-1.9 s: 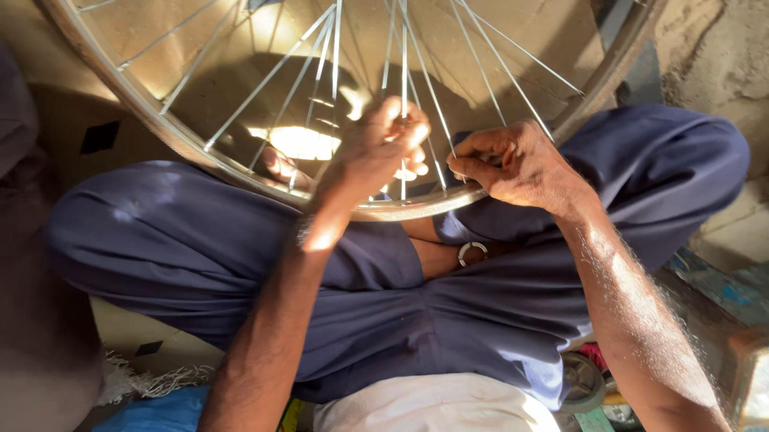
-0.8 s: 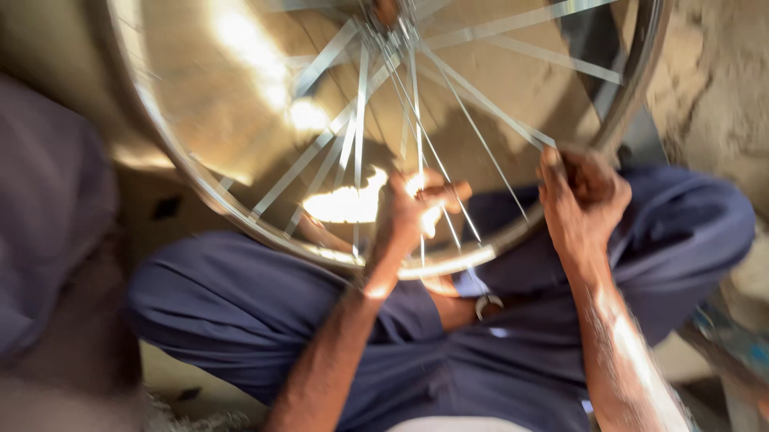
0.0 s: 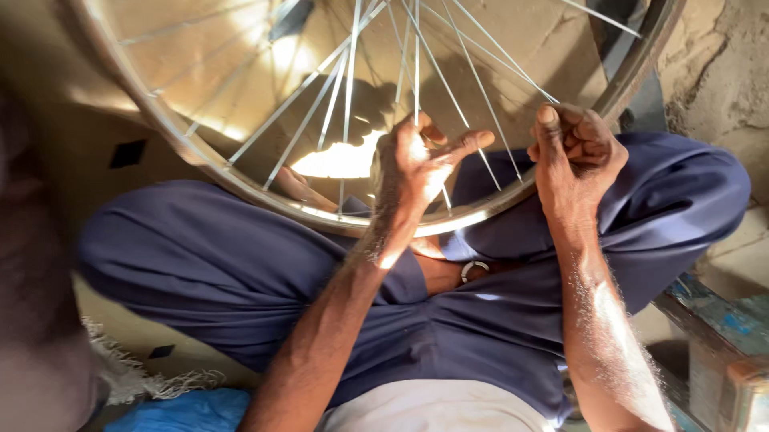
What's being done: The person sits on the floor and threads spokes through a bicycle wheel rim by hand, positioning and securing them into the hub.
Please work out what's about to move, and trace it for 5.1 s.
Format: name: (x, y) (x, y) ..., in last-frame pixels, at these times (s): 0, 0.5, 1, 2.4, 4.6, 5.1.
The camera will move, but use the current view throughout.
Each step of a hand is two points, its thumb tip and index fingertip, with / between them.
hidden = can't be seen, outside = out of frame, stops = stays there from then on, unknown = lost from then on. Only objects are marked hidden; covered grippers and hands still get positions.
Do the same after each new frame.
spoked metal bicycle wheel: (384, 66) (377, 70) outside outside (369, 102) (352, 86)
left hand: (485, 145)/(431, 117) (485, 138)/(434, 146) (495, 149)/(445, 151) (497, 161)/(459, 142) (467, 153)/(446, 171) (454, 145)/(445, 150)
right hand: (544, 110)/(544, 114) (536, 108)/(539, 108) (539, 123)/(542, 119) outside unknown

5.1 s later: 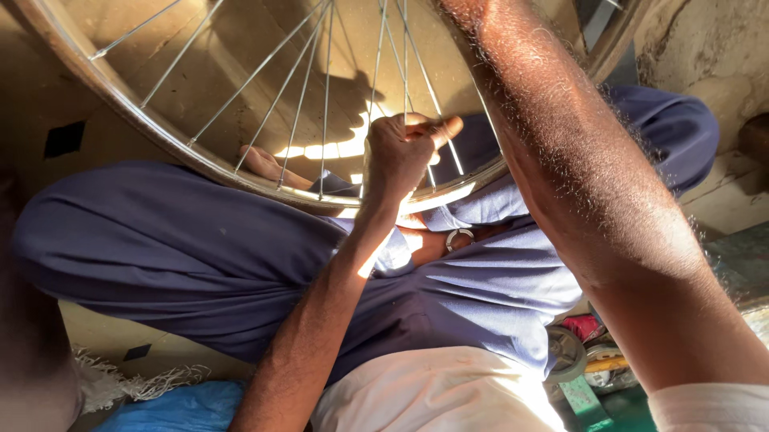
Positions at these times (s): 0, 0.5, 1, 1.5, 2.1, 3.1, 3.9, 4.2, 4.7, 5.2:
spoked metal bicycle wheel: (342, 60) outside outside outside outside outside outside outside outside outside
left hand: (457, 121)/(445, 126) (463, 131)/(448, 141) (427, 137)/(426, 140) (385, 61)/(383, 57) outside outside outside outside (444, 126)/(429, 98) (451, 60)/(429, 62)

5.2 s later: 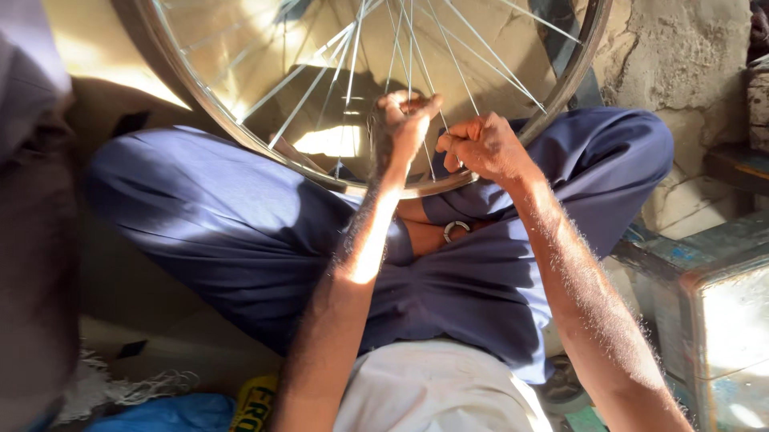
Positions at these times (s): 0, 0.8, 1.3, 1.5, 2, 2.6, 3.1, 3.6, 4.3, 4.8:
spoked metal bicycle wheel: (379, 54) (366, 59) outside outside outside outside outside outside outside outside
left hand: (439, 100)/(423, 105) (438, 103)/(440, 109) (452, 103)/(450, 115) (449, 98)/(450, 111) (447, 106)/(446, 112) (446, 106)/(446, 120) (433, 108)/(432, 119) (430, 106)/(431, 111) (427, 95)/(427, 105) (432, 95)/(433, 106)
right hand: (445, 144)/(444, 153) (513, 91)/(506, 95) (490, 115)/(494, 104) (492, 151)/(492, 138) (505, 141)/(514, 118) outside outside outside (584, 34)/(579, 47) (602, 20)/(596, 22)

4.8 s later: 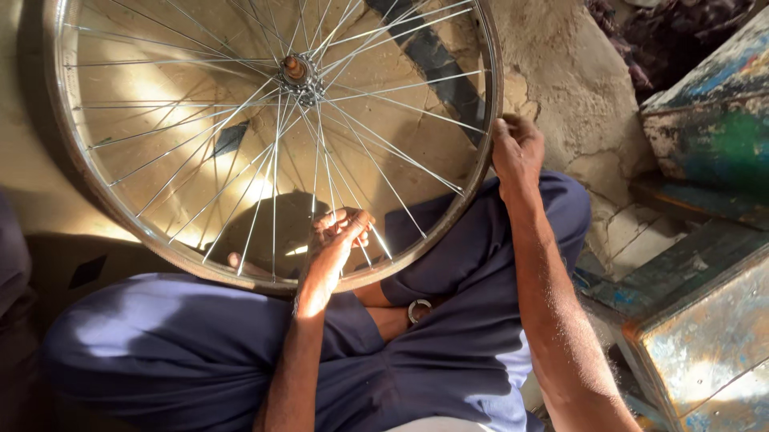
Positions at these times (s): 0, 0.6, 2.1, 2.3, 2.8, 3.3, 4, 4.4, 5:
spoked metal bicycle wheel: (294, 86) (298, 92) (300, 88) (304, 86) (306, 95) (298, 158) (282, 186) (291, 166) (310, 135)
left hand: (365, 216)/(370, 222) (369, 221)/(372, 225) (371, 221)/(374, 233) (368, 222)/(372, 231) (372, 225)/(373, 237) (359, 214)/(361, 212) (309, 223)/(301, 203) (324, 228)/(322, 223) (349, 233)/(349, 236)
right hand: (500, 121)/(496, 121) (483, 78)/(478, 71) (477, 15)/(473, 9) (486, 11)/(484, 11) (477, 21)/(476, 12) (374, 246)/(370, 237) (373, 246)/(377, 245) (380, 243)/(381, 243) (481, 213)/(482, 210)

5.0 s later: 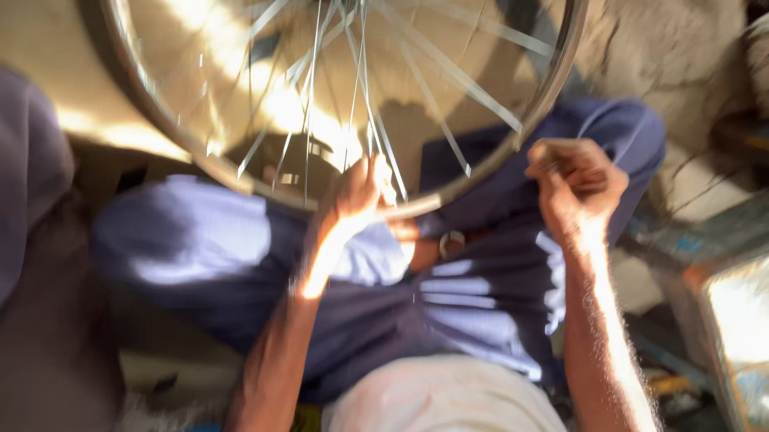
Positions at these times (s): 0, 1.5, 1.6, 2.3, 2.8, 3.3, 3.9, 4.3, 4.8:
spoked metal bicycle wheel: (348, 54) (356, 32) (332, 43) (328, 52) (346, 27) (348, 12) (345, 18) (364, 42) (427, 67)
left hand: (383, 168)/(384, 171) (389, 148)/(379, 161) (383, 145)/(374, 157) (374, 147)/(376, 145) (386, 165)/(377, 154) (389, 158)/(379, 152) (397, 149)/(387, 139) (416, 155)/(402, 161) (480, 144)/(461, 151)
right hand: (533, 152)/(535, 149) (435, 292)/(447, 295) (432, 297)/(445, 296) (373, 221)/(370, 214) (365, 223)/(362, 213) (363, 225)/(364, 222) (358, 220)/(355, 219) (374, 228)/(369, 224) (499, 236)/(503, 224)

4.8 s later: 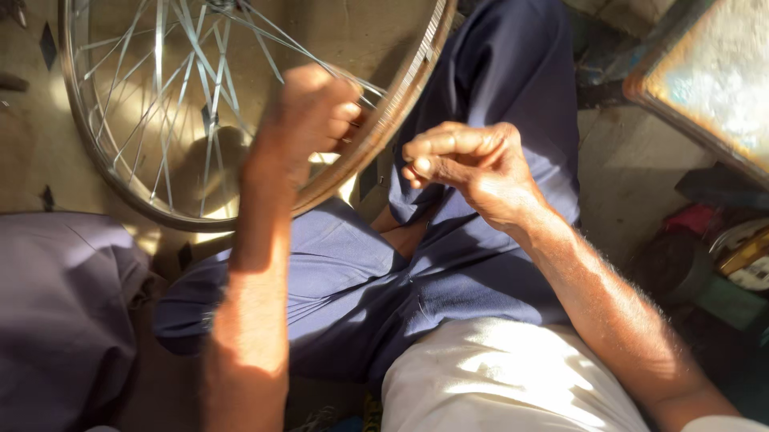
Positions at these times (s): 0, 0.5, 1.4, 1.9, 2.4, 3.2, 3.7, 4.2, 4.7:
spoked metal bicycle wheel: (234, 60) (275, 48) (233, 40) (246, 54) (265, 33) (263, 16) (282, 4) outside outside
small metal spoke nipple: hidden (396, 134) (401, 172) (408, 156) (406, 121) (404, 120) (405, 119) hidden hidden
left hand: (349, 86)/(338, 104) (365, 69)/(367, 85) (387, 114)/(390, 114) (378, 111)/(380, 99) (358, 77)/(359, 59) (361, 82)/(358, 59) (358, 85)/(354, 62) (360, 87)/(353, 66) (367, 82)/(362, 62)
right hand: (422, 159)/(414, 146) (406, 143)/(409, 116) (407, 170)/(414, 154) (414, 158)/(413, 149) (411, 130)/(435, 90) (415, 124)/(435, 81) (408, 124)/(434, 80) (407, 127)/(426, 90) (413, 128)/(430, 98)

